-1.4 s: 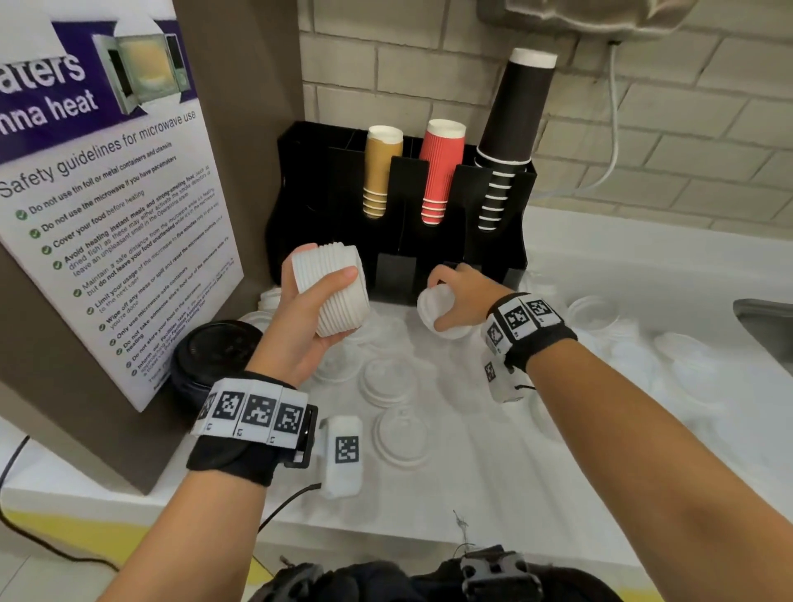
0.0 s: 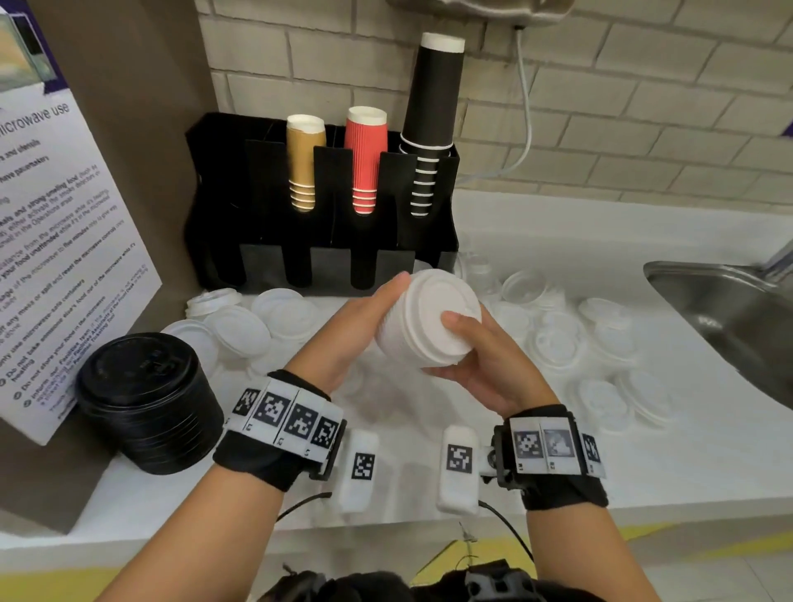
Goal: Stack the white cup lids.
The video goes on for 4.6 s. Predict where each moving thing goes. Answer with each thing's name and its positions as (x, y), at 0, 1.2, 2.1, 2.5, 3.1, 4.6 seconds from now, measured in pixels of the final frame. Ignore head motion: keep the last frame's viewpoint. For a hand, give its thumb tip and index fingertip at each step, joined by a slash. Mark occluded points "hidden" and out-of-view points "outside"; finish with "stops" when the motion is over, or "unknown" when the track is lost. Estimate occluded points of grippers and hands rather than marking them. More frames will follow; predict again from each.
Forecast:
stack of white cup lids: (425, 320) (379, 395) (386, 394) stops
white cup lid: (441, 313) (380, 377) stops
white cup lid: hidden (427, 305) (397, 305) (360, 288) stops
left hand: (409, 269)/(431, 285) (373, 409)/(372, 339) (393, 418)/(382, 343) (393, 420)/(380, 341) (394, 419)/(384, 345) (388, 417)/(365, 315)
right hand: (439, 315)/(430, 287) (388, 351)/(402, 348) (394, 335)/(414, 286) (418, 287)/(420, 286) (379, 319)/(383, 296) (391, 304)/(376, 281)

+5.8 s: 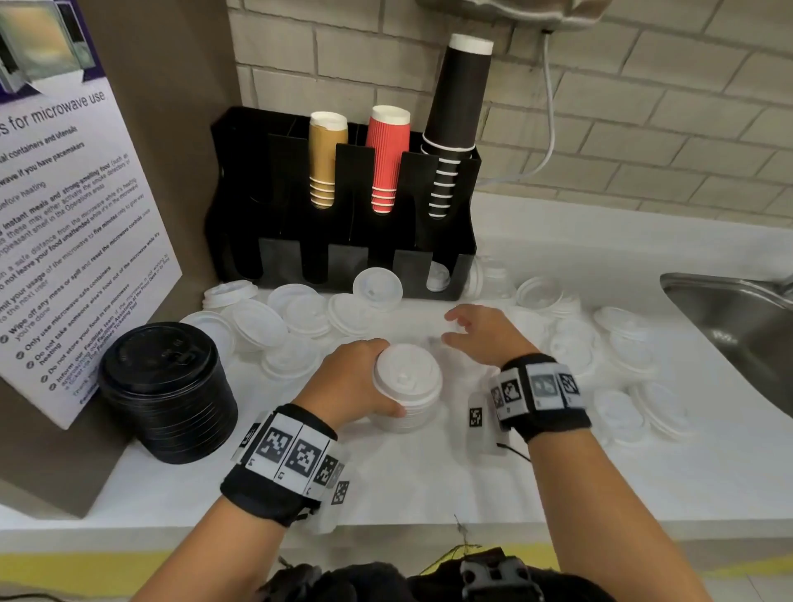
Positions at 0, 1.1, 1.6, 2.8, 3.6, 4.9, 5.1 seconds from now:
stack of white cup lids: (406, 386) (419, 384) (428, 382) (435, 378) (437, 374) stops
white cup lid: hidden hidden hidden hidden (499, 374) (524, 364) (523, 346)
left hand: (406, 411)/(397, 362) (426, 405)/(400, 314) (435, 403)/(420, 333) (400, 374)/(405, 352) (438, 381)/(424, 317) (453, 393)/(435, 323) (448, 396)/(435, 335)
right hand: (441, 337)/(445, 317) (428, 375)/(430, 337) (423, 383)/(421, 339) (437, 385)/(439, 348) (498, 399)/(496, 347) (508, 376)/(531, 340) (509, 346)/(523, 322)

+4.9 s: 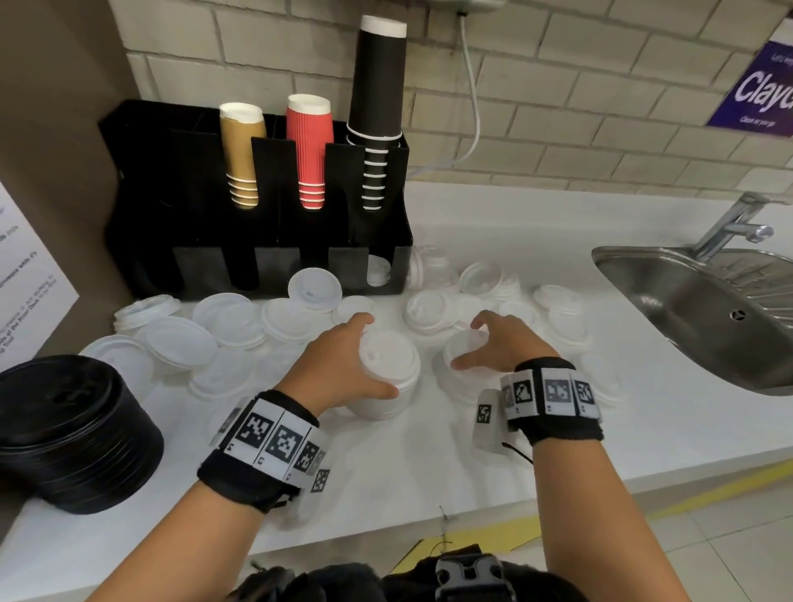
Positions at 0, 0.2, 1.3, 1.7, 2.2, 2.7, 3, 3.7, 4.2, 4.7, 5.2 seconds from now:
white cup lid: (467, 351) (463, 334) (386, 350) (386, 353) hidden hidden hidden hidden hidden hidden hidden
white cup lid: hidden (463, 380) (463, 380) (458, 372) (392, 345) (381, 346) (380, 348) (390, 351) (389, 350) (388, 351) hidden
white cup lid: hidden hidden hidden hidden hidden hidden hidden (516, 411) (520, 417) (452, 362) (385, 345)
left hand: (396, 391)/(374, 321) (392, 395)/(375, 333) (390, 391)/(381, 328) (388, 393)/(377, 345) (394, 392)/(358, 297) (390, 391)/(351, 292) (391, 393)/(380, 340) (391, 391)/(379, 337) (390, 391)/(378, 339) (395, 390)/(376, 332) (392, 387)/(351, 284)
right hand: (452, 365)/(473, 326) (448, 336)/(462, 311) (386, 343)/(390, 318) (449, 398)/(451, 349) (384, 362)/(386, 313) (371, 370)/(371, 315) (367, 374)/(370, 319) (504, 415)/(522, 371) (499, 449)/(524, 394) (436, 367)/(445, 327) (371, 361)/(375, 319)

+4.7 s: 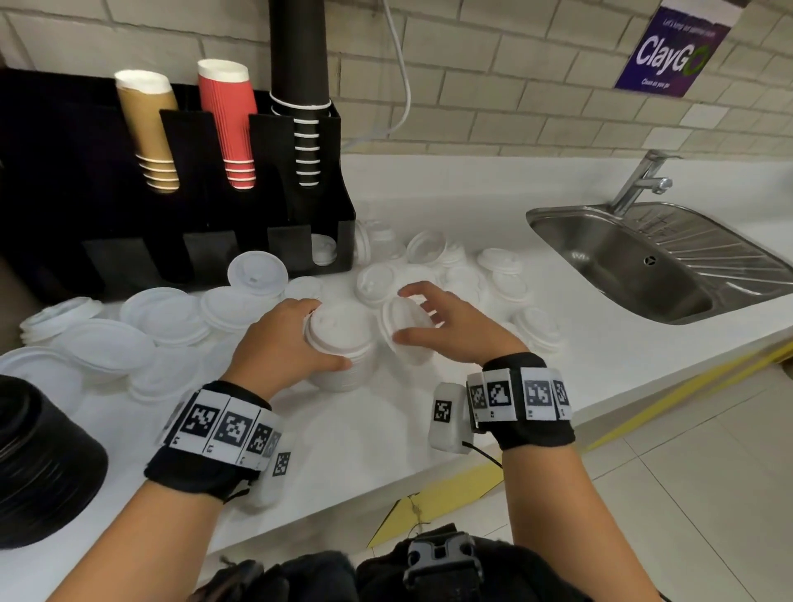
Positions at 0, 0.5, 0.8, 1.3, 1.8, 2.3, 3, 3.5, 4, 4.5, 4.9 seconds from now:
white cup lid: (406, 329) (338, 321) (335, 323) (344, 322) (345, 322) (344, 322) hidden hidden hidden hidden hidden
white cup lid: (506, 341) (506, 341) (506, 341) (503, 343) (501, 345) (440, 294) (345, 319) (343, 321) (348, 318) (350, 315) (347, 311)
white cup lid: hidden hidden hidden hidden hidden hidden hidden hidden (426, 278) (419, 271) (392, 250)
left hand: (353, 363)/(327, 310) (350, 361)/(295, 263) (350, 366)/(312, 279) (357, 358)/(331, 311) (357, 360)/(330, 310) (354, 361)/(328, 307) (355, 364)/(298, 265) (359, 358)/(331, 303) (361, 356)/(335, 309) (362, 351)/(335, 307) (362, 348)/(330, 300)
right hand: (391, 335)/(396, 296) (326, 338)/(325, 296) (325, 346)/(321, 299) (443, 324)/(472, 306) (475, 352)/(504, 334) (431, 295)/(446, 270) (337, 339)/(322, 304) (339, 346)/(330, 307) (418, 295)/(419, 260) (414, 286)/(408, 254) (385, 251)/(387, 224)

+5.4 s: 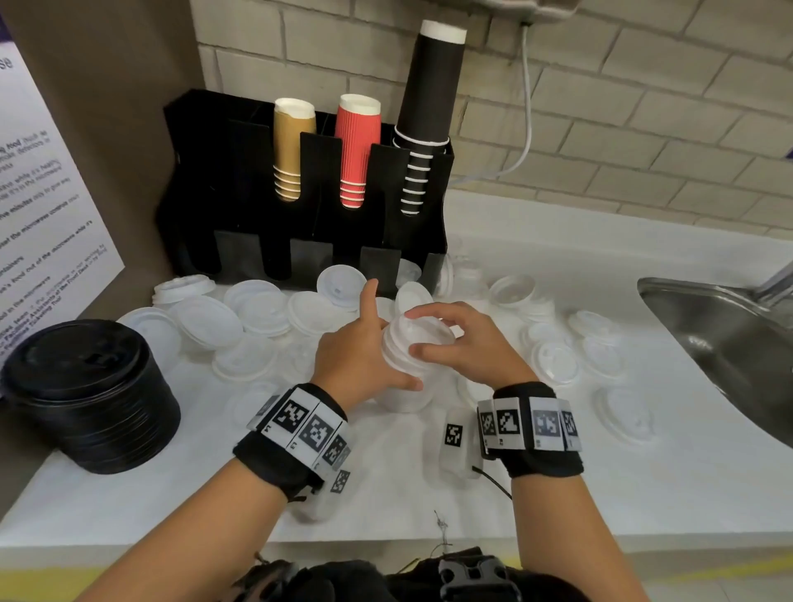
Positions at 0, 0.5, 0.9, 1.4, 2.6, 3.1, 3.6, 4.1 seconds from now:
white cup lid: (623, 413) (623, 413) (623, 413) (635, 395) (425, 337) (420, 340) (431, 338) (432, 336)
white cup lid: (602, 355) (602, 355) (602, 355) (602, 355) (602, 355) (602, 355) (608, 353) (594, 339)
left hand: (425, 385)/(377, 278) (424, 382)/(384, 295) (426, 378)/(409, 336) (424, 376)/(406, 326) (423, 380)/(372, 280) (425, 382)/(409, 328) stops
right hand: (409, 350)/(405, 316) (399, 362)/(392, 322) (403, 363)/(402, 319) (599, 382)/(631, 379) (405, 355)/(397, 312) (404, 362)/(392, 316) (592, 348)/(615, 352) (578, 367)/(604, 317)

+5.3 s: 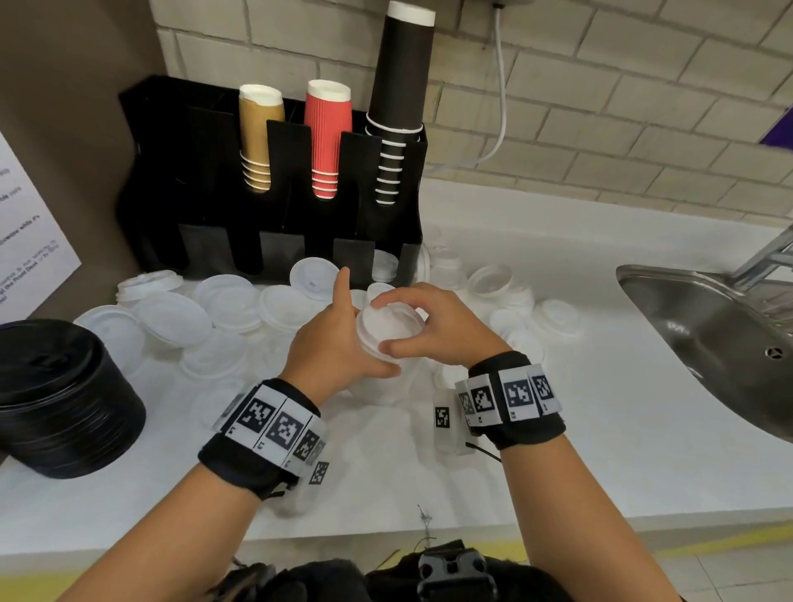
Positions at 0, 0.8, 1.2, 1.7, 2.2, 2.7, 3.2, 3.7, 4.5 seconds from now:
white cup lid: (558, 317) (558, 317) (567, 319) (479, 286) (398, 327) (396, 330) (408, 323) (408, 322) hidden
white cup lid: (508, 324) (508, 324) (508, 324) (508, 324) (508, 324) (508, 324) (508, 324) (510, 322) (401, 320)
left hand: (399, 369)/(347, 266) (400, 366)/(383, 316) (397, 368)/(385, 317) (399, 369)/(382, 308) (401, 364)/(349, 271) (410, 365)/(384, 301) (405, 366)/(383, 307) (405, 366)/(383, 306) (405, 368)/(348, 268)
right hand: (380, 348)/(372, 306) (546, 293)/(558, 289) (541, 325)/(567, 313) (452, 297)/(448, 269) (383, 343)/(374, 308) (376, 349)/(368, 310) (520, 375)/(539, 326) (489, 336)/(501, 301) (389, 339)/(381, 297)

